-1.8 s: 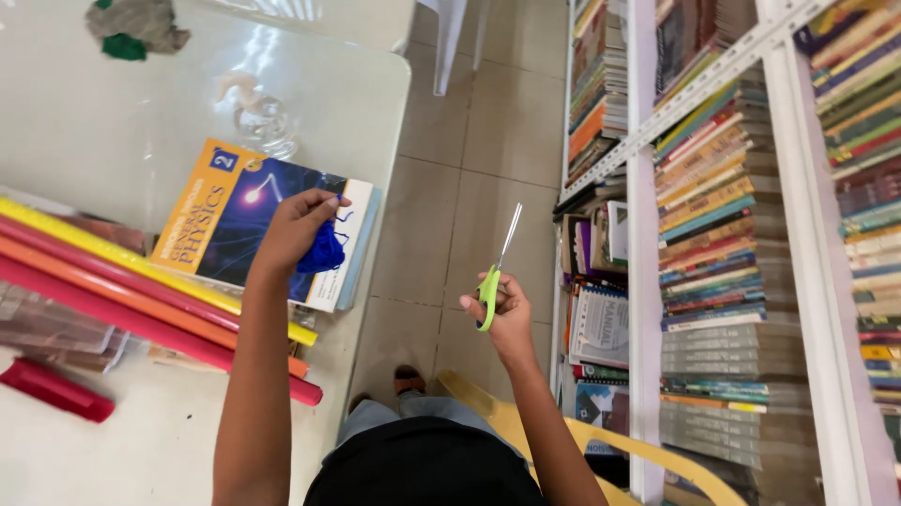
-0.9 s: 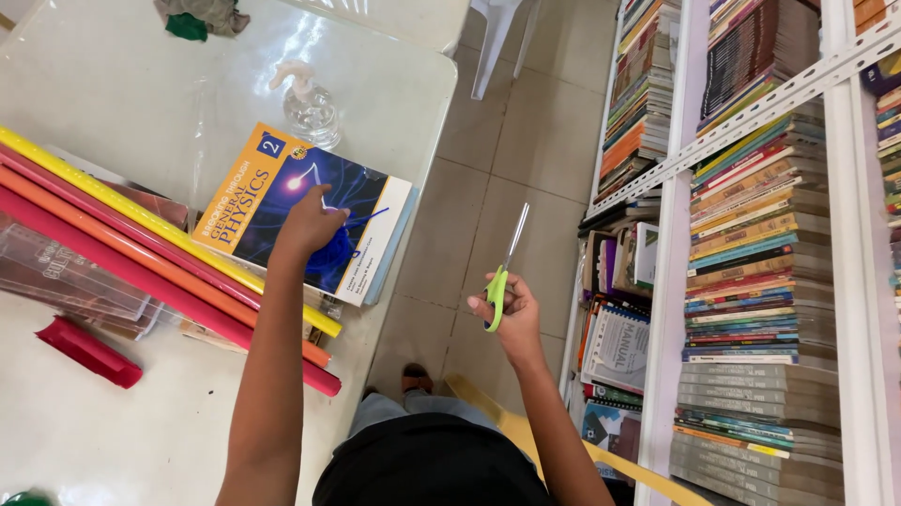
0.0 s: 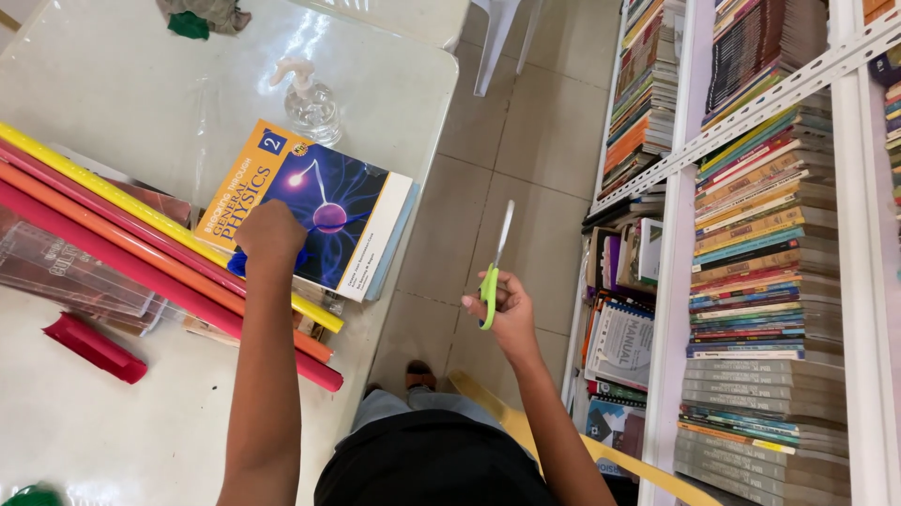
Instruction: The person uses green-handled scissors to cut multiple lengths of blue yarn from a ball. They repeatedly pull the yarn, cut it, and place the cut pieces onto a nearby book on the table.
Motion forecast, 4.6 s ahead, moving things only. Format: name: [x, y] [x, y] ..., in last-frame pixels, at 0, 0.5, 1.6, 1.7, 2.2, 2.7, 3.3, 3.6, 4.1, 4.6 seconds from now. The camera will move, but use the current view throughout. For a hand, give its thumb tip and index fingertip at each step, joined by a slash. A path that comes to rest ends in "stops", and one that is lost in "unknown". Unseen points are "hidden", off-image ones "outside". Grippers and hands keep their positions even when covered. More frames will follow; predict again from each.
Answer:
green-handled scissors: [494, 271] [476, 274] [582, 267] [588, 269] [596, 270] [647, 269] [650, 274] [652, 275] [652, 278] [643, 273]
ball of blue yarn: [239, 261] [220, 261] [486, 284] [495, 287] [505, 296] [482, 295] [473, 275] [470, 274] [465, 272] [462, 272]
left hand: [291, 228]/[283, 223] [274, 227]/[265, 221] [519, 265]/[532, 250] [527, 271]/[542, 256] [540, 285]/[556, 268] [527, 287]/[533, 290] [517, 252]/[517, 262] [518, 251]/[511, 262] [510, 246]/[508, 253] [508, 242]/[496, 251]
right hand: [466, 300]/[481, 277] [453, 303]/[464, 279] [545, 281]/[569, 267] [550, 282]/[574, 268] [558, 287]/[579, 270] [601, 278]/[629, 269] [606, 286]/[629, 275] [608, 287]/[632, 276] [608, 289]/[630, 280] [600, 286]/[622, 276]

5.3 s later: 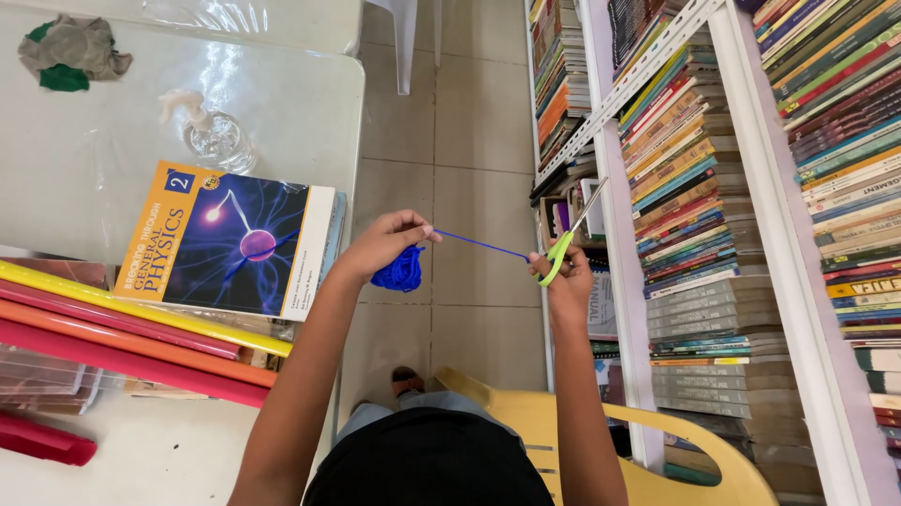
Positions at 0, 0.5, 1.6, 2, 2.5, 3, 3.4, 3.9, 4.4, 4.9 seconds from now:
green-handled scissors: [569, 236] [567, 236] [454, 289] [454, 288] [454, 289] [450, 288] [448, 285] [448, 280] [439, 206] [373, 185]
ball of blue yarn: [400, 271] [401, 271] [406, 274] [408, 277] [409, 276] [409, 275] [405, 274] [398, 271] [375, 275] [327, 280]
cut length of blue yarn: hidden hidden hidden hidden hidden hidden [423, 251] [422, 238] [402, 236] [354, 234]
left hand: [426, 229]/[430, 234] [429, 226]/[431, 238] [433, 229]/[433, 237] [434, 231]/[434, 240] [434, 231]/[433, 241] [432, 231]/[433, 237] [427, 229]/[428, 236] [417, 226]/[419, 234] [390, 228]/[396, 235] [334, 232]/[342, 235]
right hand: [534, 258]/[552, 245] [538, 252]/[552, 246] [447, 317]/[445, 311] [446, 317]/[445, 309] [442, 321]/[445, 310] [439, 320]/[439, 310] [436, 317]/[438, 308] [434, 312]/[438, 300] [409, 240]/[429, 215] [350, 226]/[365, 199]

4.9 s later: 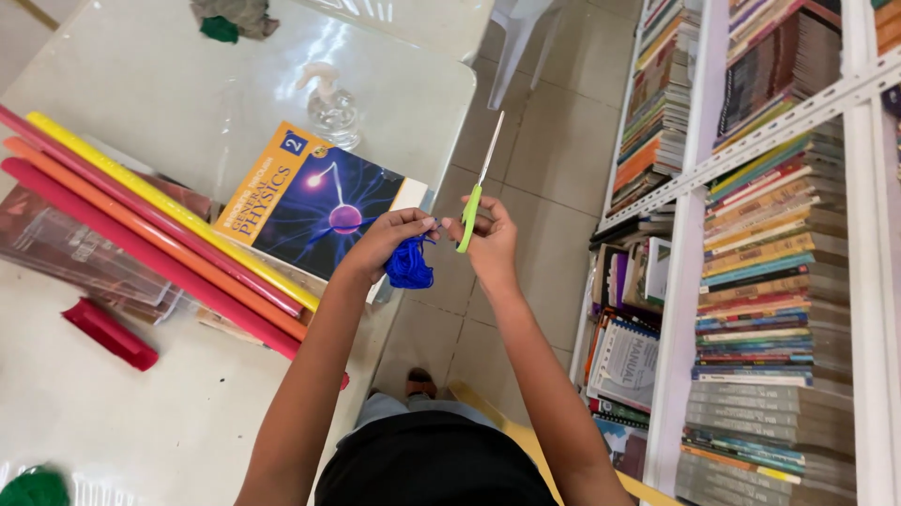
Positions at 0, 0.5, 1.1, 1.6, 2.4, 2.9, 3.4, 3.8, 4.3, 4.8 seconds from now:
green-handled scissors: [477, 190] [428, 168] [382, 180] [394, 177] [440, 183] [525, 189] [574, 190] [613, 188] [640, 197] [646, 211]
ball of blue yarn: [408, 266] [328, 266] [318, 266] [319, 259] [382, 270] [416, 268] [426, 255] [426, 277] [429, 286] [432, 269]
cut length of blue yarn: [435, 229] [380, 212] [360, 226] [360, 224] [326, 227] stops
left hand: [427, 223]/[433, 228] [342, 217]/[347, 228] [327, 225]/[319, 228] [335, 215]/[340, 222] [403, 222]/[415, 231] [444, 233]/[454, 231] [434, 214]/[437, 198] [464, 238]/[470, 234] [478, 272]/[475, 272] [462, 226]/[474, 231]
right hand: [446, 222]/[465, 200] [404, 198]/[421, 179] [387, 207]/[395, 186] [379, 210]/[396, 187] [423, 220]/[434, 193] [494, 222]/[511, 199] [533, 221]/[554, 198] [563, 215]/[590, 195] [589, 219]/[615, 203] [595, 230]/[621, 217]

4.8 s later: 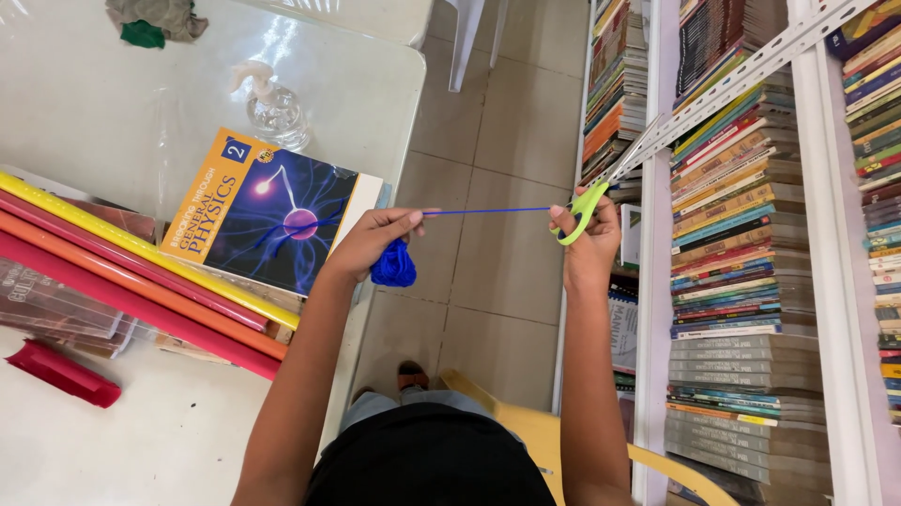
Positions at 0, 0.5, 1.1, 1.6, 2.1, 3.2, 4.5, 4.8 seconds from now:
green-handled scissors: [602, 186] [575, 198] [556, 216] [447, 271] [447, 266] [441, 265] [438, 273] [439, 275]
left hand: [418, 219]/[433, 222] [408, 200]/[429, 199] [401, 198]/[423, 196] [398, 196]/[420, 193] [400, 202]/[421, 197] [407, 208]/[422, 207] [412, 210]/[430, 204] [413, 210]/[425, 212]
right hand: [554, 210]/[580, 193] [535, 225]/[556, 206] [524, 236]/[535, 227] [449, 297]/[438, 297] [448, 292]/[435, 287] [441, 291]/[430, 287] [430, 306]/[430, 294] [431, 308]/[430, 295]

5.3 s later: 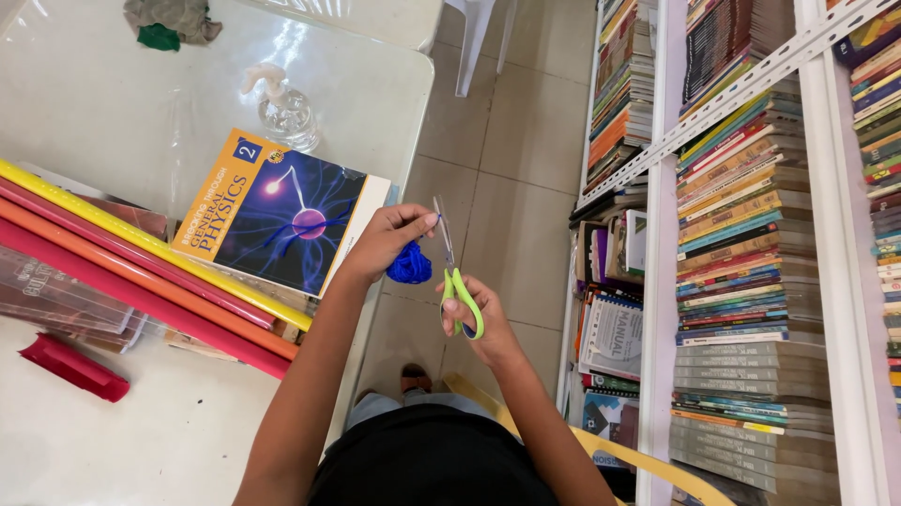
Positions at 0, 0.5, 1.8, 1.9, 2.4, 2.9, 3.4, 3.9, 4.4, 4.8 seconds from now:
green-handled scissors: [452, 270] [454, 269] [453, 187] [436, 185] [348, 174] [307, 196] [341, 181] [467, 207] [519, 222] [564, 229]
ball of blue yarn: [410, 264] [409, 267] [378, 261] [366, 260] [275, 266] [272, 278] [289, 268] [419, 279] [459, 285] [463, 295]
cut length of blue yarn: [435, 224] [435, 223] [410, 216] [398, 214] [319, 227] [304, 232] [323, 227] [347, 223] stops
left hand: [431, 220]/[437, 224] [432, 223]/[438, 229] [385, 205]/[393, 204] [370, 204]/[376, 204] [277, 213]/[277, 213] [270, 238]/[260, 232] [288, 219]/[277, 210] [431, 231]/[431, 219] [482, 240]/[481, 230] [496, 251]/[497, 258]
right hand: [447, 300]/[441, 289] [442, 301]/[442, 289] [422, 224]/[439, 199] [409, 223]/[425, 198] [335, 216]/[347, 186] [326, 224]/[325, 197] [335, 215]/[350, 187] [439, 240]/[458, 217] [487, 250]/[507, 230] [525, 252]/[547, 236]

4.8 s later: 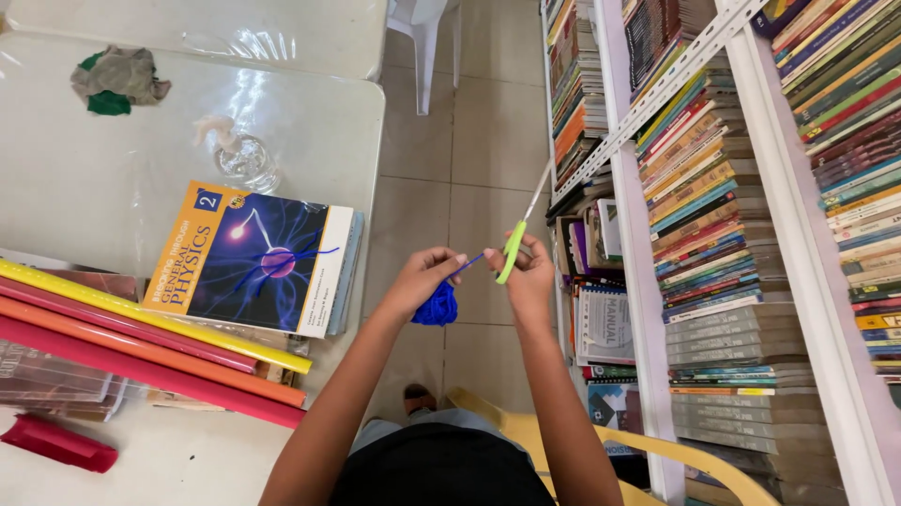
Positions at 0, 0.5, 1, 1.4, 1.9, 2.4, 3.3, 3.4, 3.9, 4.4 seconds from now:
green-handled scissors: [522, 225] [551, 219] [576, 225] [574, 228] [514, 269] [449, 313] stops
ball of blue yarn: [436, 305] [423, 308] [410, 303] [406, 299] [405, 293] [403, 291] [401, 295] [400, 296] [400, 296] [401, 304]
left hand: [460, 257]/[464, 263] [449, 261]/[459, 275] [439, 263]/[445, 268] [432, 260]/[440, 262] [427, 251]/[434, 253] [415, 241]/[427, 240] [405, 233]/[430, 247] [405, 233]/[430, 247] [410, 236]/[432, 240] [418, 257]/[439, 257]
right hand: [489, 254]/[507, 234] [513, 244]/[533, 227] [534, 242]/[556, 231] [534, 245]/[554, 232] [499, 290]/[498, 278] [445, 348]/[446, 333] stops

